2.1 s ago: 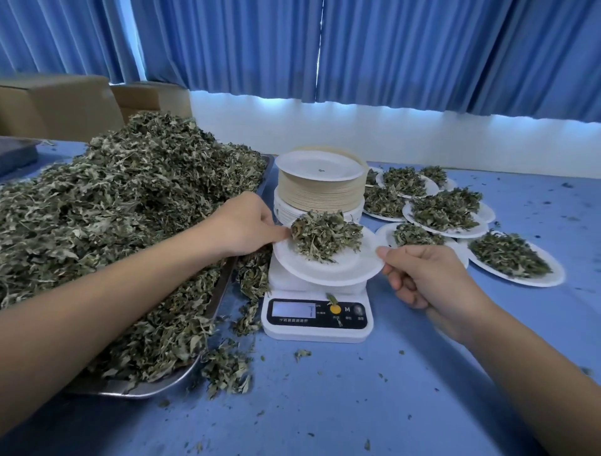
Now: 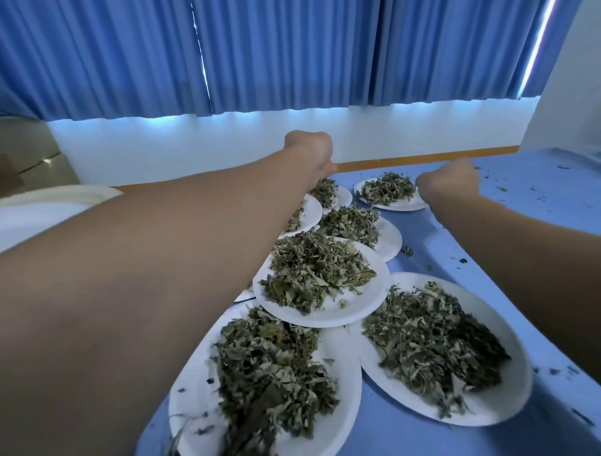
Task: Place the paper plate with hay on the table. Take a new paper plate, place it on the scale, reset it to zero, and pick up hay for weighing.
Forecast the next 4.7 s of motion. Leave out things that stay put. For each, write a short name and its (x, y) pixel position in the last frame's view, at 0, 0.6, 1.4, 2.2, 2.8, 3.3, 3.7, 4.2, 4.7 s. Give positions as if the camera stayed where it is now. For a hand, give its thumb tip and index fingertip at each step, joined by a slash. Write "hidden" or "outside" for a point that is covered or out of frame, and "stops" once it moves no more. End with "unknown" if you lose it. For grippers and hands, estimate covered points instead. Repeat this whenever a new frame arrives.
left hand: (323, 152)/(322, 151) outside unknown
right hand: (432, 184)/(436, 182) outside unknown

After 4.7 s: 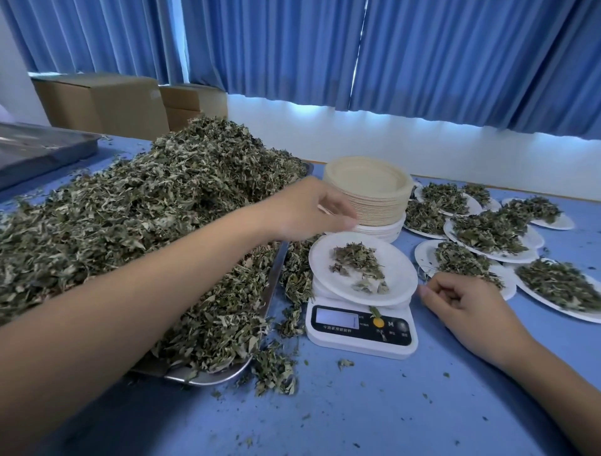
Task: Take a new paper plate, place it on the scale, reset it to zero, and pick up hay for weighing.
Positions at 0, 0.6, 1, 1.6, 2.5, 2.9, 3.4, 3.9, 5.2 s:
handful of dried hay: hidden hidden (262, 254) (264, 232) (294, 174) (373, 237) (352, 242) (352, 242) hidden
left hand: (354, 226)/(358, 222) (265, 272)/(266, 261) (258, 266)/(267, 255) (262, 242)/(271, 228) (289, 179)/(293, 163) (369, 240)/(381, 231) (333, 215)/(339, 218) (263, 269)/(257, 263) (341, 206)/(348, 207)

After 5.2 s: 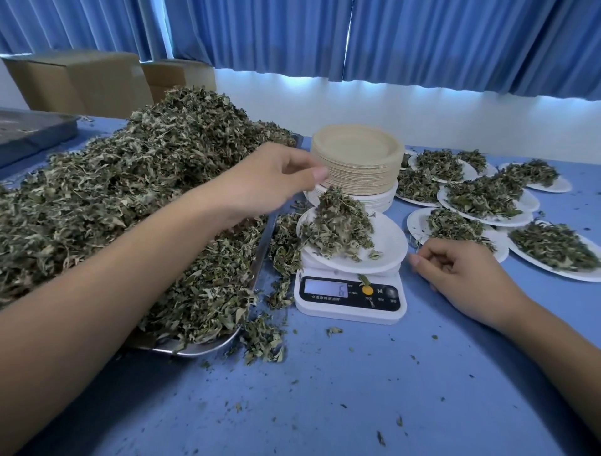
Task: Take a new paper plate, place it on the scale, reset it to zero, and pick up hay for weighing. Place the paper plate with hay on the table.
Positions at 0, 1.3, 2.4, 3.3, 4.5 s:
white paper plate: (352, 240) (352, 240) (352, 238) (404, 232) (595, 211)
left hand: (325, 173)/(334, 174) (251, 243)/(251, 235) (324, 241)/(299, 220) (397, 241)/(360, 194) outside/(590, 188)
right hand: (410, 258)/(422, 275) (410, 260)/(422, 276) (412, 223)/(413, 252) (437, 226)/(425, 218) outside

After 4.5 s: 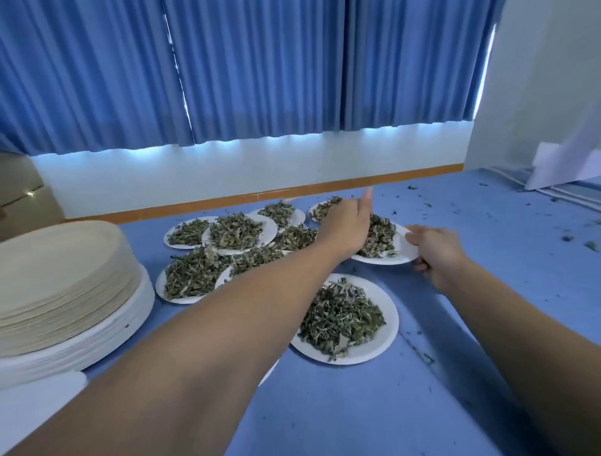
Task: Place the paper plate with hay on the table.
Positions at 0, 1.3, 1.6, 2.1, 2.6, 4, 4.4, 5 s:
beige paper plate: (52, 265) (52, 265) (52, 265) (52, 265) (52, 265) outside outside hidden
left hand: (370, 188)/(357, 227) (251, 171)/(241, 216) (38, 236)/(69, 258) outside/(5, 305) outside outside outside outside
right hand: (412, 238)/(404, 231) (244, 222)/(243, 233) (60, 249)/(51, 260) outside outside/(19, 301) outside/(10, 283) outside outside

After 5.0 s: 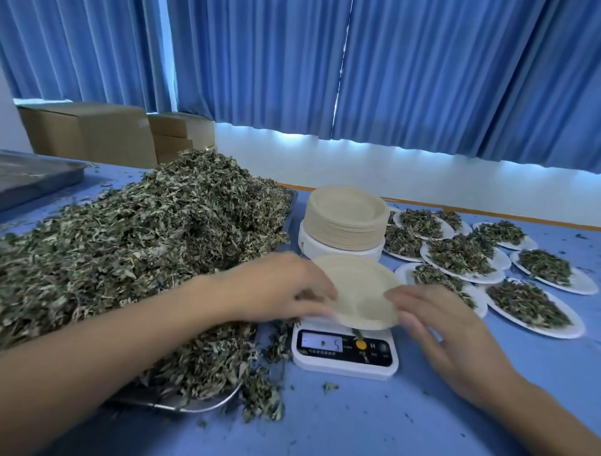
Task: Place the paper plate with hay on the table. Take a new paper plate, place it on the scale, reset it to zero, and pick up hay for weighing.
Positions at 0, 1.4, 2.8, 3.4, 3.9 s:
handful of dried hay: hidden (259, 278) (334, 236) (335, 277) (335, 277)
left hand: (340, 307)/(342, 297) (247, 287)/(245, 289) (340, 241)/(335, 222) (248, 277)/(260, 261) (247, 308)/(247, 303)
right hand: (403, 312)/(387, 299) (379, 349)/(407, 368) (424, 325)/(432, 348) stops

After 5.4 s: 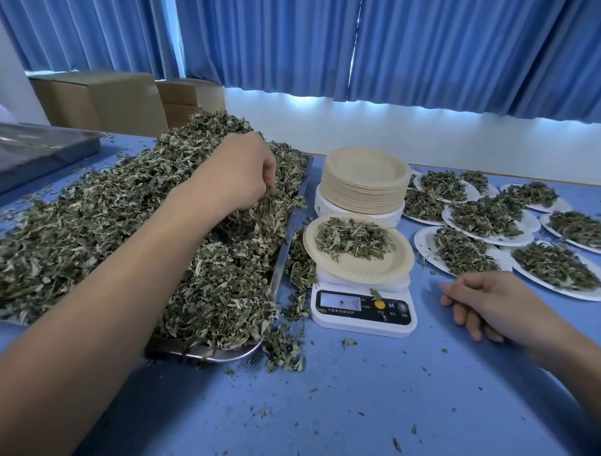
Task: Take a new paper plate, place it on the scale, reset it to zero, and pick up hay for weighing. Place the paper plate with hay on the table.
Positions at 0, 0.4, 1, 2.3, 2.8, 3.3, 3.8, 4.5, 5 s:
beige paper plate: (358, 248) (358, 248) (358, 248) (358, 248) (358, 248) (358, 248) (373, 241) outside outside
pinch of dried hay: (266, 200) (307, 196) hidden hidden hidden hidden hidden hidden hidden
left hand: (254, 191)/(271, 190) (299, 198)/(306, 189) (289, 208)/(298, 205) (337, 204)/(336, 199) (261, 267)/(256, 251) (278, 227)/(283, 226) (331, 235)/(316, 236) (546, 244)/(533, 247) outside
right hand: (443, 286)/(448, 309) (443, 286)/(448, 309) (440, 286)/(446, 309) (441, 286)/(445, 309) (442, 287)/(446, 309) (437, 276)/(437, 292) (387, 256)/(405, 239) outside outside

